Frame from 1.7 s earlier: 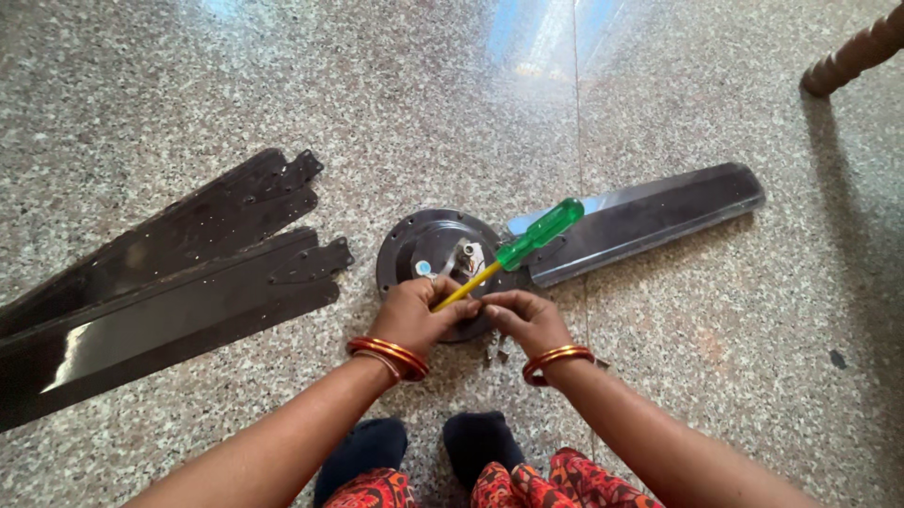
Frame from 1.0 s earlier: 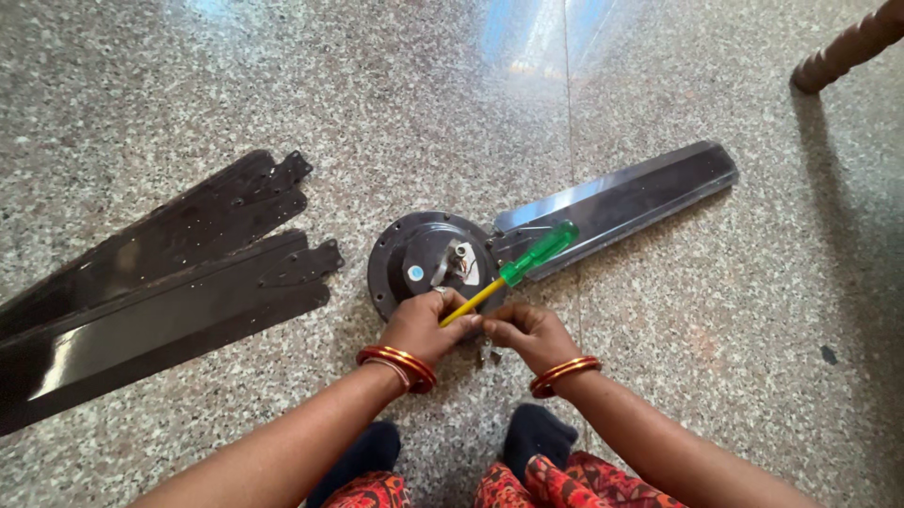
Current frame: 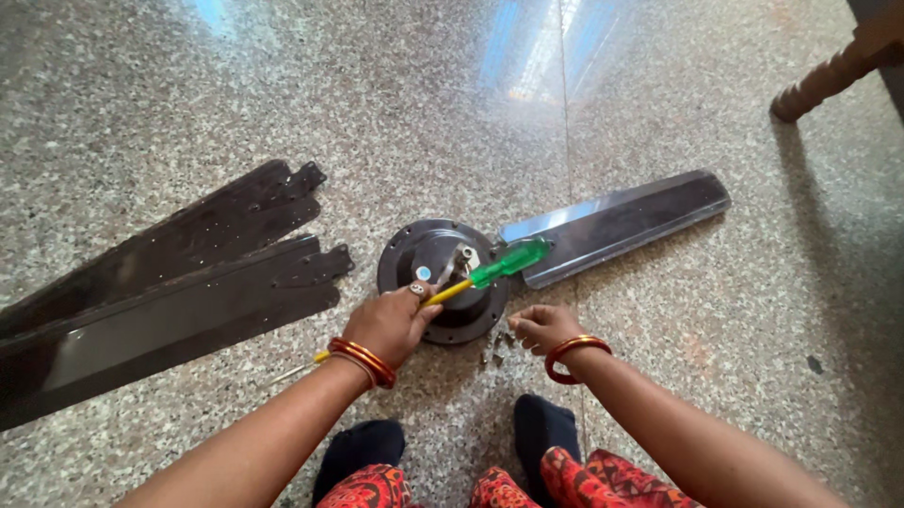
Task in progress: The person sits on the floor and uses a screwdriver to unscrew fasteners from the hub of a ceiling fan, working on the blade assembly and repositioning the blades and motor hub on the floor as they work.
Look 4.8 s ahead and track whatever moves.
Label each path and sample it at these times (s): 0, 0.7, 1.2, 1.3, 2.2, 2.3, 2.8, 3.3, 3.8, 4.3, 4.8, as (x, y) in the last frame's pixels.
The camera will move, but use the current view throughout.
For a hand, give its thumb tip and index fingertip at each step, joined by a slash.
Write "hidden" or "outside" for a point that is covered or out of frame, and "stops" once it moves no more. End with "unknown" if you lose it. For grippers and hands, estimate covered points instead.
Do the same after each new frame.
right hand: (511, 321)/(513, 325) (499, 321)/(504, 329) (492, 325)/(505, 333) (492, 325)/(505, 334) (496, 326)/(507, 334) (499, 328)/(507, 336) (510, 330)/(508, 319) (506, 322)/(504, 313) (500, 324)/(499, 317) (497, 322)/(496, 317) (505, 320)/(502, 310)

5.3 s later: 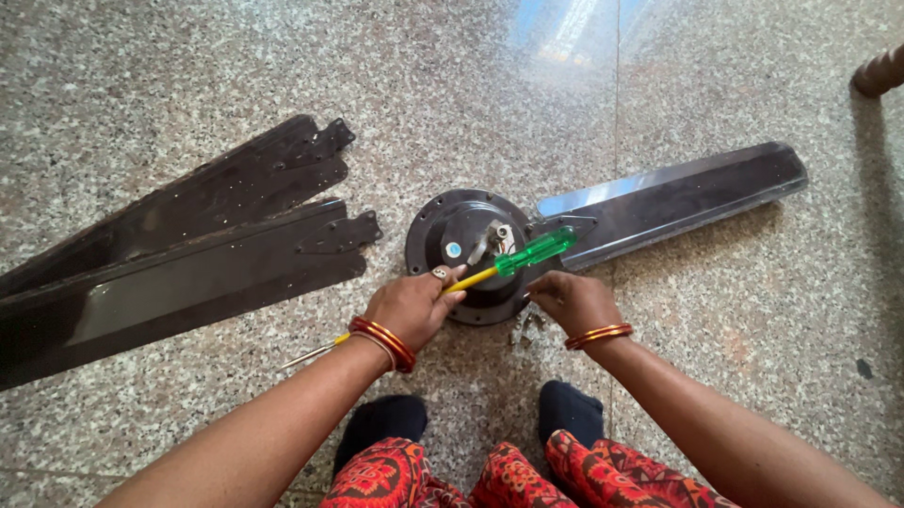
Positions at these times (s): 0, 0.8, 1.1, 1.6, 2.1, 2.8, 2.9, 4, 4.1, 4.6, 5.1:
green-handled screwdriver with yellow shaft: (472, 279) (475, 280) (475, 280) (476, 281) (474, 282) (474, 282) (474, 282) (476, 278) (476, 278) (483, 282) (511, 267)
right hand: (532, 298)/(533, 287) (534, 300)/(535, 293) (530, 306)/(533, 301) (527, 303)/(533, 296) (523, 307)/(533, 298) (521, 303)/(534, 298) (522, 302)/(533, 297) (511, 298)/(524, 277) (505, 293)/(516, 278) (505, 284)/(491, 278) (543, 247)/(529, 253)

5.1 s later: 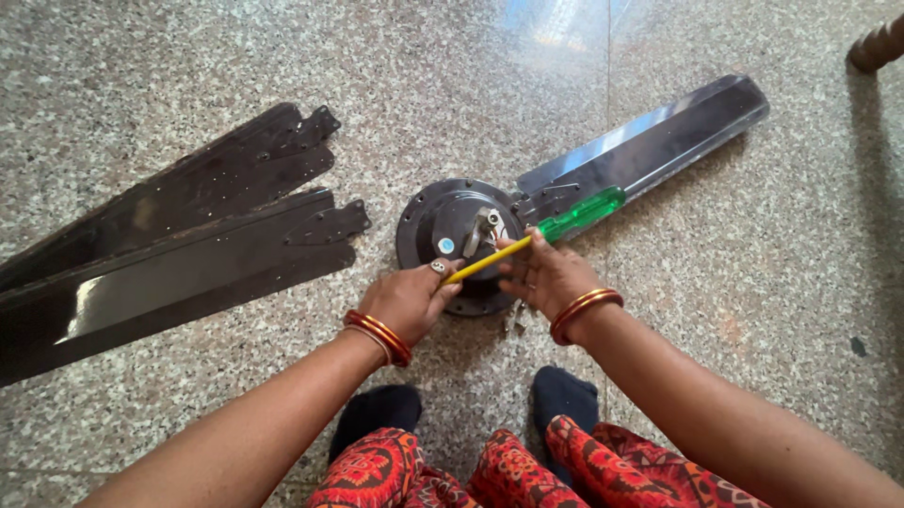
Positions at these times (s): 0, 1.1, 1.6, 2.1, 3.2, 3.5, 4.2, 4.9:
green-handled screwdriver with yellow shaft: (501, 254) (531, 249) (677, 169) (708, 178) (692, 201) (689, 201) (668, 223) (669, 187)
right hand: (534, 233)/(521, 240) (495, 264)/(494, 261) (596, 215)/(600, 204) (612, 224)/(621, 211) (595, 250)/(601, 233) (593, 250)/(598, 235) (580, 263)/(588, 247) (577, 250)/(592, 228)

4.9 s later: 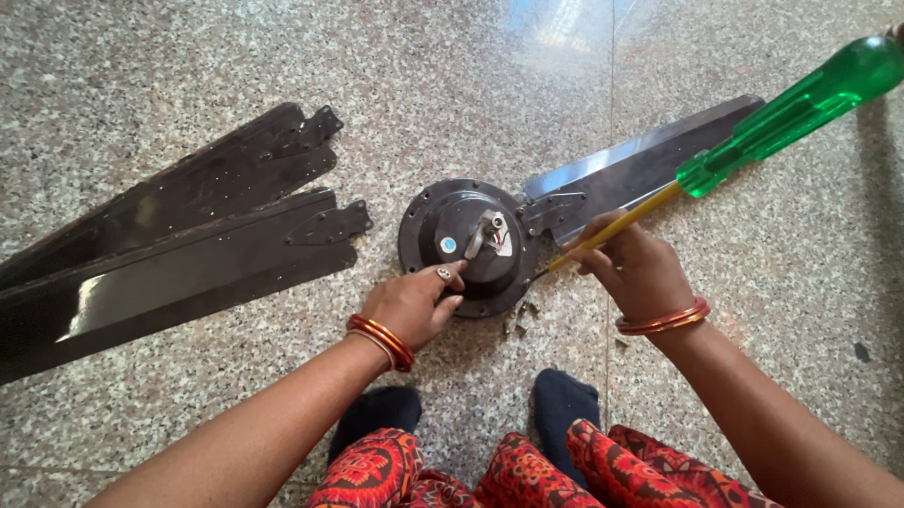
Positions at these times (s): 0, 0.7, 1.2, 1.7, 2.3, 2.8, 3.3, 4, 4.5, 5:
green-handled screwdriver with yellow shaft: (671, 189) (686, 186) (680, 174) (684, 179) (688, 183) (679, 190) (683, 182) (687, 180) (687, 188) (691, 176)
right hand: (578, 253)/(594, 230) (576, 250)/(589, 231) (576, 248)/(590, 235) (579, 253)/(586, 238) (576, 255)/(586, 234) (570, 259)/(586, 242) (575, 256)/(577, 242) (573, 255)/(577, 241) (570, 262)/(585, 251) (574, 260)/(578, 241)

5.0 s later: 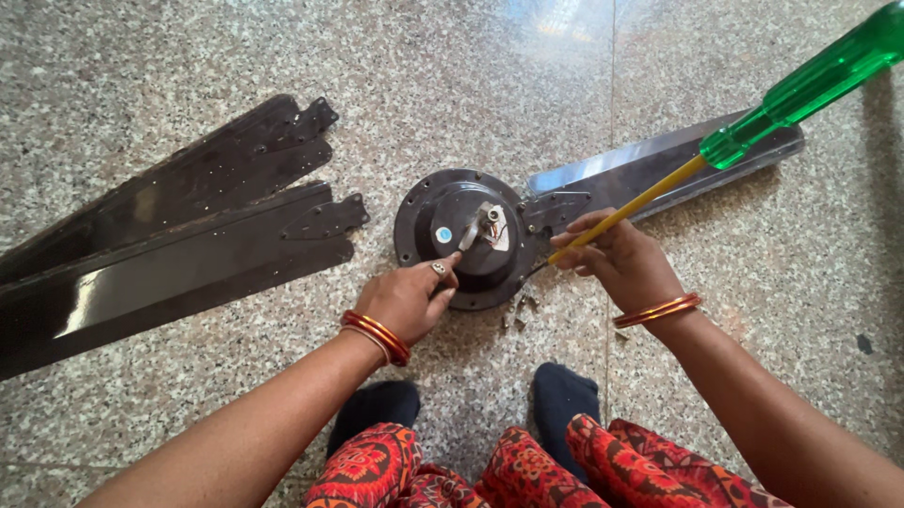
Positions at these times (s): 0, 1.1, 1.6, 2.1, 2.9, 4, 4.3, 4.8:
green-handled screwdriver with yellow shaft: (692, 167) (704, 180) (702, 163) (694, 179) (708, 203) (714, 181) (705, 180) (712, 187)
right hand: (574, 252)/(577, 233) (571, 253)/(584, 241) (585, 244)/(584, 218) (574, 246)/(585, 239) (575, 260)/(596, 250) (576, 252)/(584, 238) stops

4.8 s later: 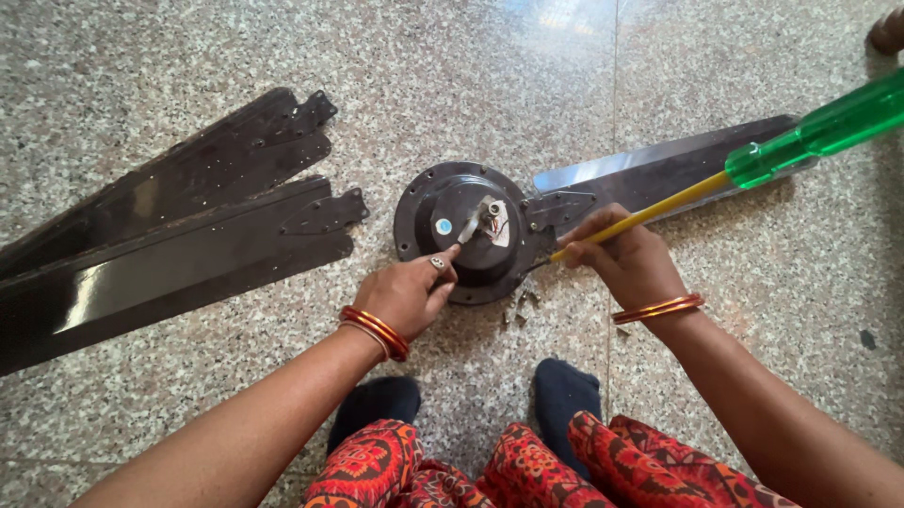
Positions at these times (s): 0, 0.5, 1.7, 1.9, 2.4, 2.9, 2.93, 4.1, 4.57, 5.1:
green-handled screwdriver with yellow shaft: (715, 182) (698, 190) (690, 177) (686, 186) (696, 176) (716, 201) (716, 201) (701, 185) (709, 194) (709, 184)

